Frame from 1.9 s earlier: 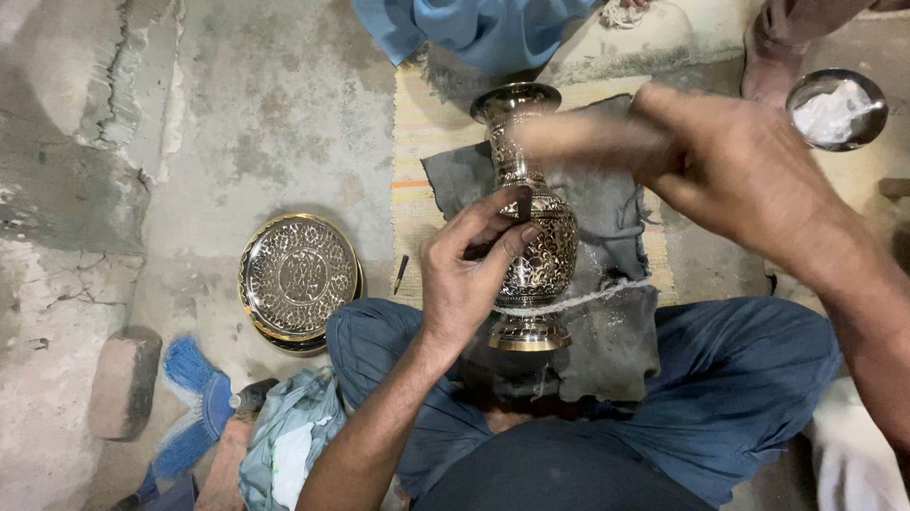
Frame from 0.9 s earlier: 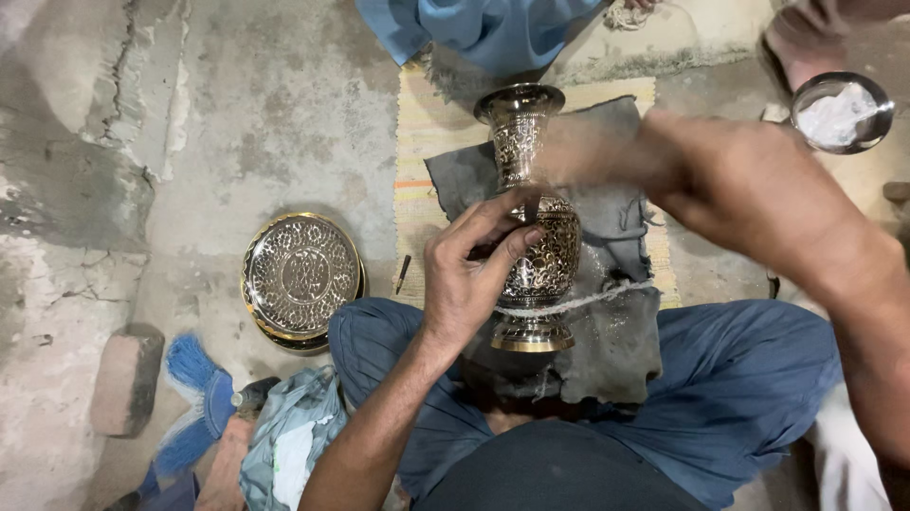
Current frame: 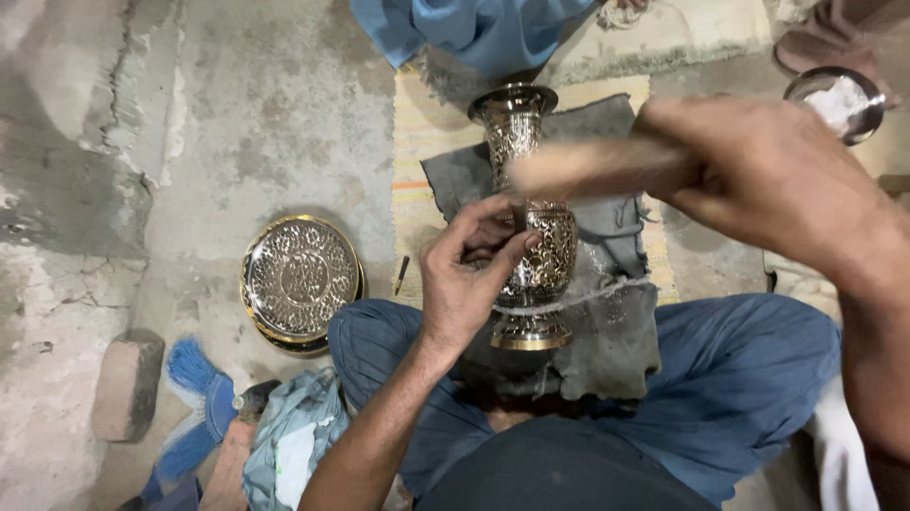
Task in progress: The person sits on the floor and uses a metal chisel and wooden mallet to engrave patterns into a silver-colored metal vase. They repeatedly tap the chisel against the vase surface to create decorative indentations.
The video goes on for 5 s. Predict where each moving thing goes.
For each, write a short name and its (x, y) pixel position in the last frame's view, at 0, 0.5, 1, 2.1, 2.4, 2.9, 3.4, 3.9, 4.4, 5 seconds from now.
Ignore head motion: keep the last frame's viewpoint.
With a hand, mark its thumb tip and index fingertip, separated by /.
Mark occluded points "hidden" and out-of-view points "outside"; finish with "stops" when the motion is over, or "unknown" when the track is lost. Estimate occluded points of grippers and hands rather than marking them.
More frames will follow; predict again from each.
wooden mallet stick: (654, 160) (642, 256) (661, 245) (697, 264) (669, 269) (679, 273) (708, 279) (699, 280) (664, 275) (683, 274)
small metal chisel: (519, 220) (546, 235) (547, 232) (548, 242) stops
left hand: (529, 242)/(512, 203) (543, 267)/(558, 229) (538, 259)/(560, 224) (532, 268)/(561, 236) (529, 268)/(560, 234) (531, 270)/(566, 239) (529, 267)/(563, 237) (532, 264)/(570, 234) (531, 264)/(564, 235) (538, 268)/(566, 229)
right hand: (672, 186)/(656, 125) (641, 283)/(647, 231) (656, 260)/(680, 230) (646, 257)/(673, 258) (664, 274)/(672, 257) (672, 276)/(690, 254) (666, 267)/(707, 258) (651, 279)/(682, 275) (664, 292)/(681, 275) (673, 291)/(686, 265)

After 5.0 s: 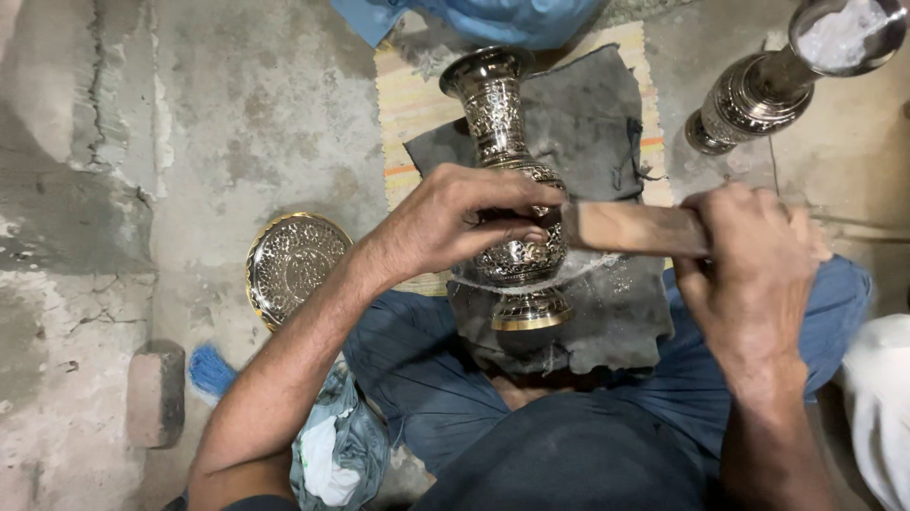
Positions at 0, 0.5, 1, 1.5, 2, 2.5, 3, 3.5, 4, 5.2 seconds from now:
wooden mallet stick: (690, 233) (678, 232) (674, 201) (685, 209) (678, 218) (696, 215) (710, 205) (663, 228) (660, 233) (684, 242)
small metal chisel: (546, 217) (551, 214) (562, 203) (563, 208) (566, 207) (569, 209) (571, 210) (571, 212) (559, 219) (566, 233)
left hand: (535, 243)/(560, 199) (539, 241)/(565, 198) (551, 232)/(569, 192) (554, 240)/(572, 192) (554, 236)/(572, 188) (554, 238)/(573, 192) (559, 238)/(581, 194) (557, 242)/(583, 202) (548, 242)/(576, 201) (542, 253)/(578, 220)
right hand: (681, 252)/(692, 223) (681, 249)/(696, 228) (667, 215)/(691, 172) (679, 215)/(700, 189) (676, 236)/(672, 206) (654, 217)/(672, 210) (660, 214)/(681, 214) (656, 237)/(663, 219) (660, 250)/(671, 229) (656, 218)/(682, 221)

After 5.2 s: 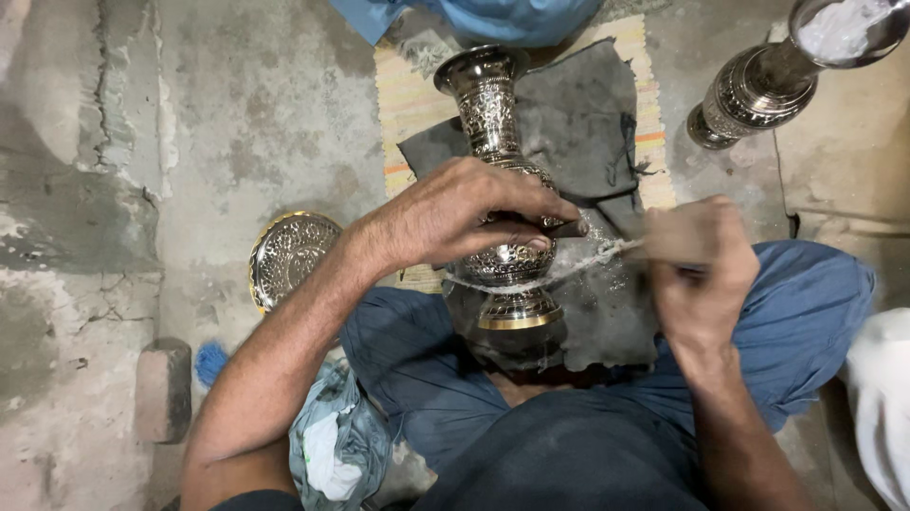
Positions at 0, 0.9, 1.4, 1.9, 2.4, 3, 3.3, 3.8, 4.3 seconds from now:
wooden mallet stick: (682, 238) (663, 207) (624, 214) (608, 198) (621, 192) (620, 193) (595, 173) (605, 196) (568, 82)
small metal chisel: (562, 230) (387, 136) (432, 157) (446, 148) (433, 144) (479, 224) (415, 183) (437, 178) (493, 220)
left hand: (538, 250)/(573, 217) (398, 144)/(387, 114) (425, 159)/(431, 138) (437, 141)/(437, 125) (436, 151)/(435, 129) (487, 232)/(473, 211) (428, 183)/(418, 170) (453, 180)/(441, 163) (516, 226)/(494, 210)
right hand: (654, 214)/(680, 217) (622, 237)/(646, 174) (582, 255)/(600, 180) (568, 245)/(600, 167) (588, 223)/(603, 149) (580, 221)/(593, 166) (553, 211)/(566, 139) (570, 202)/(574, 164) (567, 105)/(529, 66)

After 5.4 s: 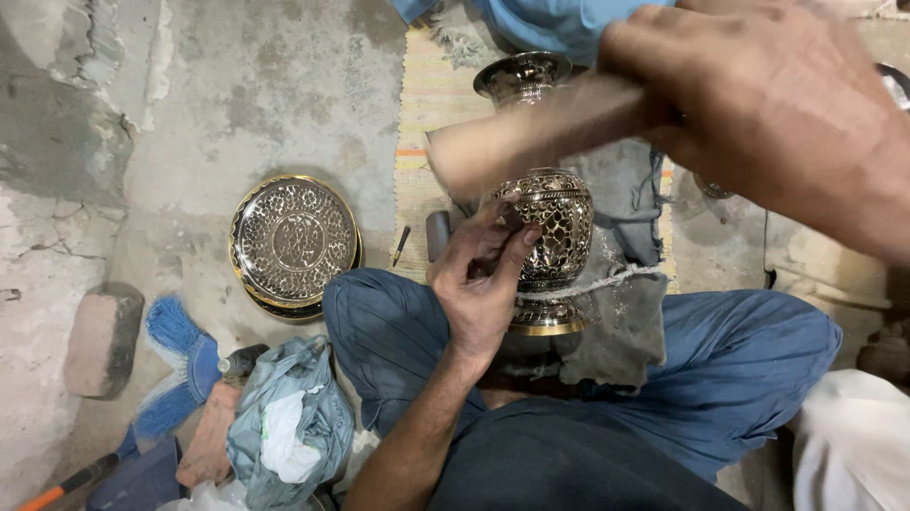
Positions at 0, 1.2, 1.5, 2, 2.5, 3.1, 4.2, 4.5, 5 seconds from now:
wooden mallet stick: (640, 97) (661, 121) (658, 121) (649, 108) (653, 117) (686, 129) (674, 116) (671, 108) (661, 118)
left hand: (528, 236)/(500, 208) (531, 242)/(509, 208) (534, 239)/(517, 222) (530, 241)/(512, 209) (532, 236)/(504, 204) (535, 229)/(517, 201) (527, 228)/(506, 206) (526, 228)/(502, 197) (527, 230)/(500, 198)
right hand: (641, 123)/(637, 77) (671, 157)/(682, 112) (686, 134)/(675, 104) (645, 146)/(647, 90) (675, 146)/(665, 111) (672, 166)/(657, 97) (660, 135)/(661, 91) (666, 144)/(677, 98) (663, 138)/(668, 102)

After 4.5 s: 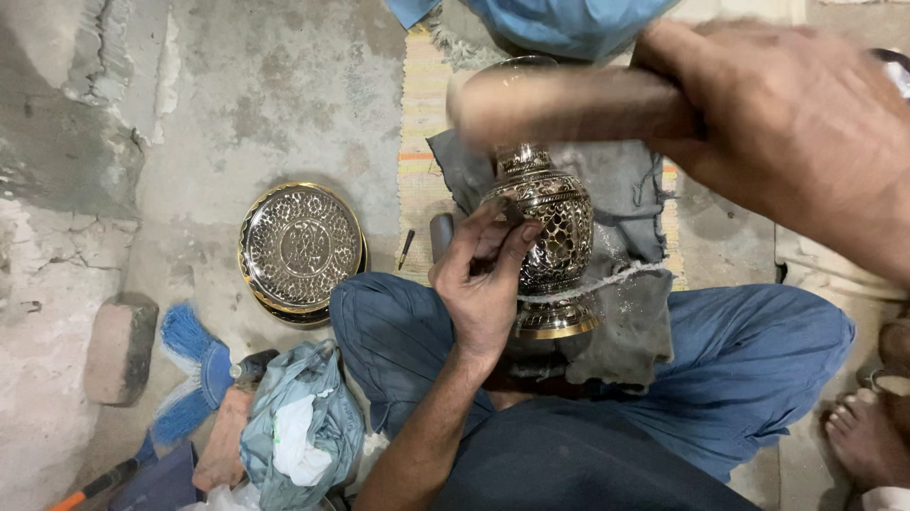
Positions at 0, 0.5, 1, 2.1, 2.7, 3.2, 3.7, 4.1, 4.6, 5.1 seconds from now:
wooden mallet stick: (668, 105) (658, 115) (672, 125) (663, 106) (691, 124) (712, 187) (684, 302) (707, 251) (909, 260) (695, 298)
small metal chisel: (512, 217) (514, 217) hidden (525, 216) (527, 207) (516, 186) (511, 169) (517, 160) (524, 154) (519, 151)
white rope loop: (593, 285) (593, 285) (593, 285) (593, 285) (593, 285) (593, 285) (593, 290) (594, 296) (686, 314) (597, 303)
left hand: (527, 230)/(503, 199) (528, 231)/(500, 201) (530, 230)/(512, 222) (536, 228)/(517, 207) (540, 221)/(521, 186) (527, 203)/(509, 167) (525, 186)/(507, 150) (530, 181)/(509, 140) (541, 175)/(520, 138) (535, 174)/(516, 137)
right hand: (665, 141)/(674, 95) (661, 135)/(664, 99) (650, 142)/(655, 102) (659, 137)/(667, 90) (679, 139)/(669, 105) (666, 182)/(672, 185) (639, 249)/(629, 262) (655, 246)/(666, 231) (801, 260)/(812, 244) (735, 284)/(759, 269)

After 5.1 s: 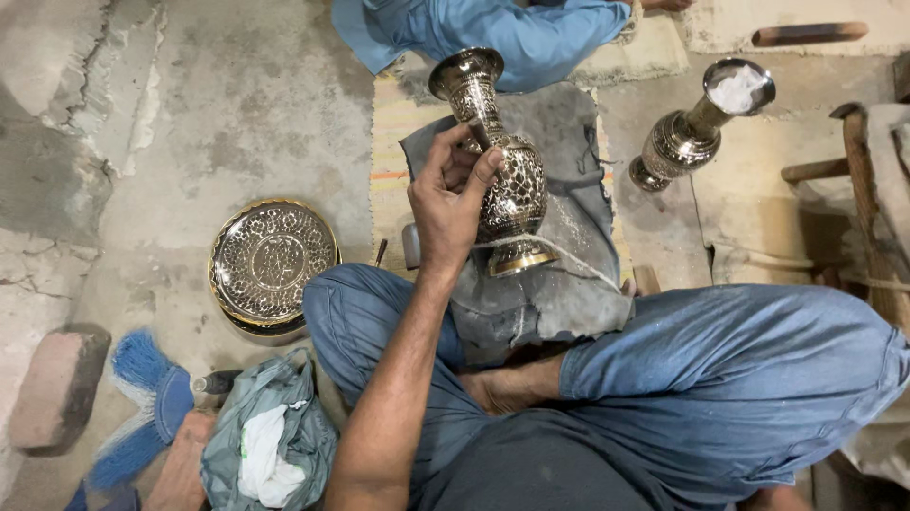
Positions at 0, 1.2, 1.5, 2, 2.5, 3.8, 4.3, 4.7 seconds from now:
wooden mallet stick: (647, 284) (803, 368) (844, 390) (689, 226) (568, 136) (605, 115) (606, 116) (604, 131)
small metal chisel: (481, 138) (478, 155) (477, 164) (484, 174) (493, 184) (505, 173) stops
left hand: (495, 155)/(477, 128) (492, 171)/(472, 143) (489, 175)/(473, 150) (497, 190)/(476, 160) (507, 201)/(491, 172) (510, 196)/(498, 159) stops
right hand: (677, 262)/(695, 253) (734, 325)/(755, 314) (790, 366)/(822, 349) (671, 255)/(687, 206) (584, 164)/(568, 107) (600, 142)/(603, 114) (594, 150)/(614, 125) (598, 153)/(603, 127)

